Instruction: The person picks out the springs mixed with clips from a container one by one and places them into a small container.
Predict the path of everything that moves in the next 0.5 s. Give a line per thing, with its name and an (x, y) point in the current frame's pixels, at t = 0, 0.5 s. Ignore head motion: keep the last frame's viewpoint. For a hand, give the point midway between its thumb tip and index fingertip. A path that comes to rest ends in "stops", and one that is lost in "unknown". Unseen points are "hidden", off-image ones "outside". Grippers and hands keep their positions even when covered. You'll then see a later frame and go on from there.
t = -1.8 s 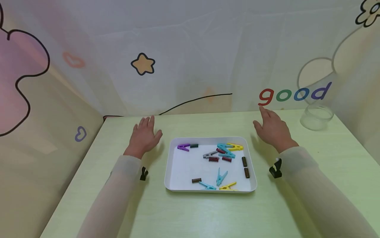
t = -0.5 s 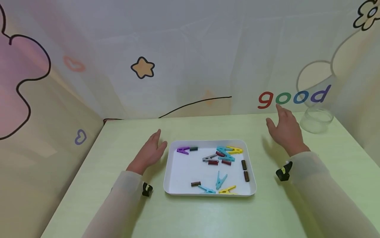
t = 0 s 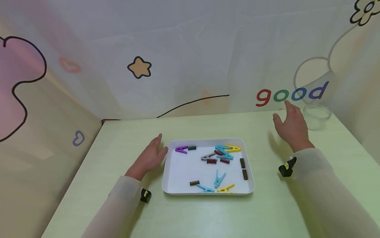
right hand: (277, 107) (287, 104)

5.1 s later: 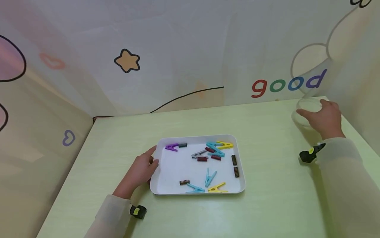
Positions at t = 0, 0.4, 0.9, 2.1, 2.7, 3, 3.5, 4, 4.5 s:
small clear round container: (309, 112) (305, 113) (300, 115) (290, 123) (283, 127) (279, 129) (272, 135) (265, 142) (258, 144)

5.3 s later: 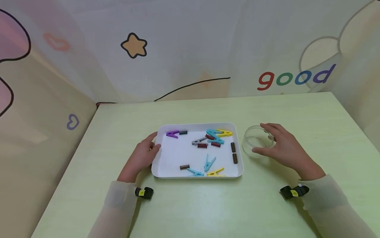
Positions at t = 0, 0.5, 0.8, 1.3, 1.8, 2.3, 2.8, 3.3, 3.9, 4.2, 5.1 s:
left hand: (163, 137) (163, 137) (164, 136) (166, 140) (171, 143) (176, 148) (180, 154) (185, 159) (187, 163) (188, 164) (187, 161)

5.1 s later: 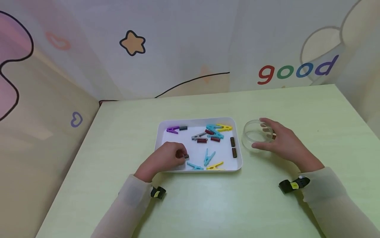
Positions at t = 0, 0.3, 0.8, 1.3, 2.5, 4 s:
brown coil spring: (185, 156) (185, 155) (189, 150) (192, 146) (209, 141) (226, 136)
left hand: (187, 156) (188, 154) (192, 150) (193, 144) (209, 140) (225, 135)

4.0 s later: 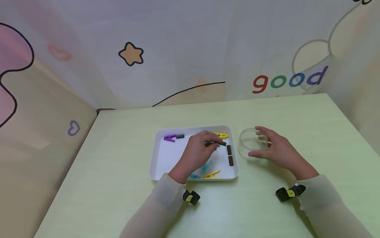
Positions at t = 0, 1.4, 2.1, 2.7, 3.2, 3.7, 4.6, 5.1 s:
brown coil spring: (222, 143) (244, 138) (247, 139) (246, 139) (245, 140) (249, 140) stops
left hand: (221, 142) (240, 139) (243, 139) (244, 139) (243, 139) (242, 138) (238, 141) (234, 146)

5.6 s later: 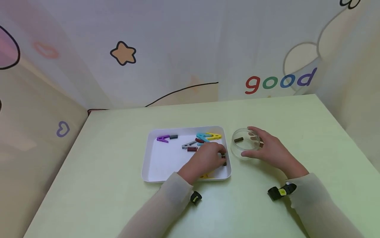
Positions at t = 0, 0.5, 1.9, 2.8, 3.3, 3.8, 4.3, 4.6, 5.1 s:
brown coil spring: (224, 162) (224, 160) (224, 155) (227, 151) (231, 145) (233, 142) (234, 141) stops
left hand: (226, 154) (225, 160) (226, 154) (229, 149) (232, 145) (234, 142) (236, 140) stops

